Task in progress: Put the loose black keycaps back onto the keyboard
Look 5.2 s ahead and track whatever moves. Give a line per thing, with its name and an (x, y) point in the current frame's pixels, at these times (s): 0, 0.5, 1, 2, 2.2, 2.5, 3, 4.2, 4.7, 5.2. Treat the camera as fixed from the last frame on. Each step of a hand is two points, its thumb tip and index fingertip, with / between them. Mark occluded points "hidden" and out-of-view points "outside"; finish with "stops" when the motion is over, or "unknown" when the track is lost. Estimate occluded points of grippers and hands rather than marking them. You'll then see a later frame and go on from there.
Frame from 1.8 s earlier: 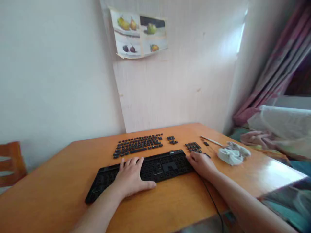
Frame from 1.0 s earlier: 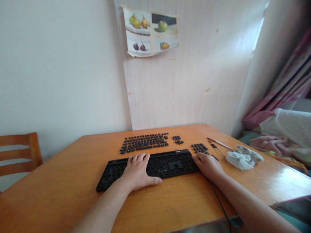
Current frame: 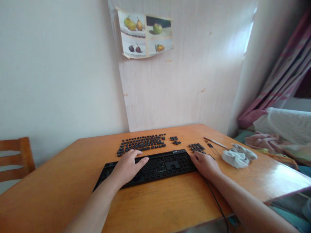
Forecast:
left hand: (148, 159)/(143, 156) outside unknown
right hand: (191, 156)/(196, 163) (191, 157)/(196, 164) (191, 157)/(196, 163) (216, 146)/(213, 151) (216, 144)/(215, 148) (214, 151)/(214, 153) (214, 155)/(211, 153) (215, 158)/(211, 151) (215, 162)/(208, 153) (215, 160)/(208, 155)

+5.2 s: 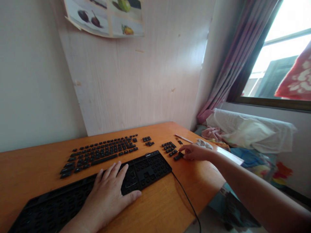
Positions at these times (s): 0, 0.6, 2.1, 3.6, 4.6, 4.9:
long black Enter keycap: (181, 154) (182, 154) (168, 164) stops
right hand: (185, 158)/(180, 153) (186, 158)/(181, 154) (173, 171)/(168, 164) stops

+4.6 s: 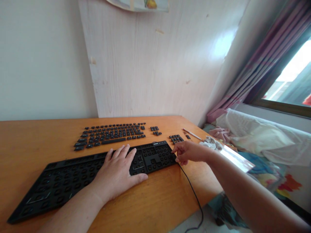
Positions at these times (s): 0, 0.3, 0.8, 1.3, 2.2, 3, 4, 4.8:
right hand: (178, 162)/(174, 156) (177, 162)/(174, 155) (178, 161)/(174, 154) (178, 162)/(174, 156) (184, 169)/(175, 152) (185, 166)/(177, 157) (183, 167)/(175, 160) (188, 164)/(181, 157)

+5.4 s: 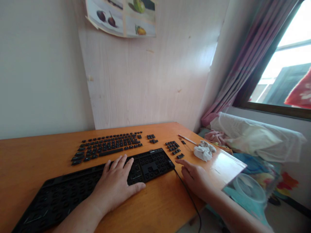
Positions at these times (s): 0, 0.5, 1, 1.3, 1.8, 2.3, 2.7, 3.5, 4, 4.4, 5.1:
right hand: (184, 170)/(176, 163) (186, 168)/(183, 168) (189, 157)/(187, 155) (187, 155)/(185, 153) (186, 156)/(183, 151) (185, 156)/(182, 153) (185, 157)/(182, 154) (185, 157)/(183, 155) stops

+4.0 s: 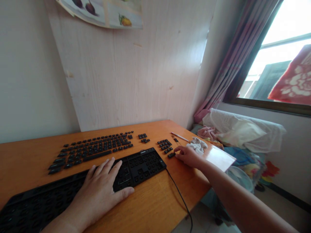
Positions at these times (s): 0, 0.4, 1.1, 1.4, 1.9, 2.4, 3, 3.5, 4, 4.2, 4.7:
wide black zero keycap: (171, 155) (171, 155) (171, 155) (171, 155) (171, 155) (171, 156) (167, 154) (158, 166) (155, 168) stops
right hand: (177, 156)/(175, 153) (177, 155)/(175, 154) (177, 156)/(177, 155) (178, 156)/(177, 155) (178, 157)/(176, 154) (174, 158)/(169, 155) (169, 158)/(167, 155) (160, 171)/(158, 169) (158, 171)/(156, 172) (158, 171)/(155, 172) (156, 172)/(153, 172)

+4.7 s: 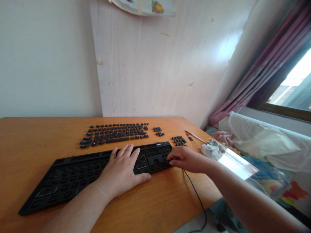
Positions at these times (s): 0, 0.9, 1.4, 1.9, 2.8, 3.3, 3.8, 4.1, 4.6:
right hand: (172, 164)/(169, 164) (172, 164)/(170, 167) (180, 163)/(171, 161) (183, 177)/(171, 163) (180, 176)/(171, 164) (191, 163)/(187, 157) (197, 154)/(195, 151) (194, 154)/(192, 151) (193, 154)/(191, 152)

